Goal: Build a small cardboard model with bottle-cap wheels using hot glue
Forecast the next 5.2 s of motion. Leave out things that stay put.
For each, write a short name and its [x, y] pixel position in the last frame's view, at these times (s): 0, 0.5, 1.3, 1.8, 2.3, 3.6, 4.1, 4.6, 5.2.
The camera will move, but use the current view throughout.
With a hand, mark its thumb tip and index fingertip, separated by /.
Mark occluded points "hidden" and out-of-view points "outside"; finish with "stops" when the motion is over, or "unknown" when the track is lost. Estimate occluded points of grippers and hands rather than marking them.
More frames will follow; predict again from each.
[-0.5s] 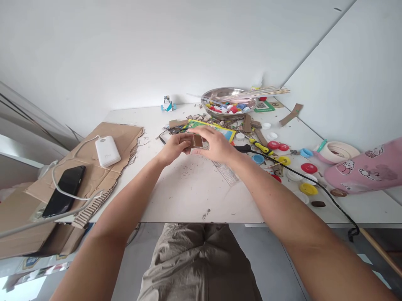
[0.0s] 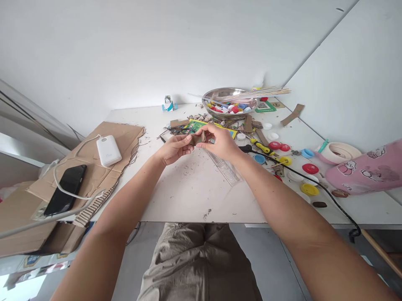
small brown cardboard strip: [198, 139] [197, 140] [196, 148] [195, 149] [195, 148] [192, 139] [155, 122] [168, 124] [172, 125]
black hot glue gun: [244, 148] [244, 148] [244, 148] [244, 148] [244, 148] [244, 148] [244, 148] [244, 148] [226, 144]
left hand: [197, 134]/[192, 140] [202, 138]/[189, 144] [194, 158]/[190, 143] [196, 157]/[192, 147] [195, 157]/[193, 147] [201, 142]/[196, 145] [154, 113]/[159, 119] [171, 122]/[175, 123] [176, 124]/[177, 128]
right hand: [189, 145]/[194, 138] [186, 148]/[191, 139] [192, 158]/[190, 147] [193, 156]/[190, 148] [194, 156]/[191, 148] [196, 140]/[190, 140] [194, 150]/[188, 148] [216, 134]/[211, 137] [233, 149]/[228, 146]

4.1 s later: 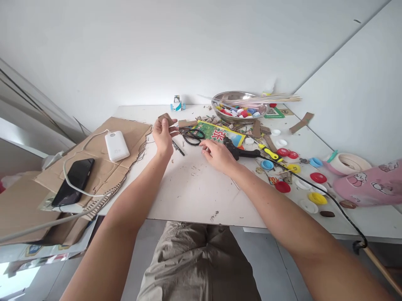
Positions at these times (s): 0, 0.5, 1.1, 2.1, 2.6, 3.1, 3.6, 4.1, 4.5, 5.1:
small brown cardboard strip: [165, 120] [177, 123] [182, 125] [156, 122] [159, 121] [170, 124] stops
black hot glue gun: [236, 150] [236, 150] [236, 147] [236, 147] [236, 147] [236, 147] [236, 147] [236, 139] [237, 131] [231, 132]
black pen: [178, 148] [178, 148] [178, 148] [178, 148] [170, 142] [196, 148] stops
left hand: [165, 111]/[169, 118] [181, 122]/[185, 123] [186, 124]/[186, 129] [155, 117]/[160, 121] [158, 117]/[163, 121] [172, 122]/[174, 126] [175, 121]/[176, 127] stops
right hand: [201, 151]/[195, 149] [225, 137]/[219, 139] [239, 153]/[236, 150] [207, 155]/[204, 158] [185, 149]/[174, 143] [229, 132]/[223, 132] [243, 142]/[238, 140] [242, 146]/[235, 138] [236, 138]/[237, 129] [228, 141]/[232, 137]

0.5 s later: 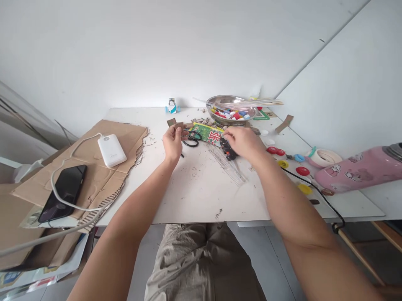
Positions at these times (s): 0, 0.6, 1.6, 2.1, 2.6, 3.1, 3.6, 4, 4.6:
small brown cardboard strip: [175, 125] [180, 127] [154, 124] [156, 123] [168, 126] stops
black hot glue gun: [228, 149] [231, 147] [236, 147] [236, 147] [236, 147] [236, 147] [235, 140] [236, 132] [231, 133]
black pen: [182, 155] [182, 155] [182, 155] [175, 144] [200, 149] stops
left hand: [179, 124]/[182, 125] [185, 126]/[184, 131] [152, 119]/[157, 124] [156, 119]/[160, 124] [169, 124]/[172, 128] [173, 123]/[173, 129] stops
right hand: [221, 138]/[216, 140] [234, 153]/[231, 150] [206, 155]/[203, 159] [183, 151]/[172, 145] [224, 133]/[218, 133] [237, 142]/[233, 140] [236, 145]/[229, 139] [231, 139]/[231, 130] [224, 142]/[227, 137]

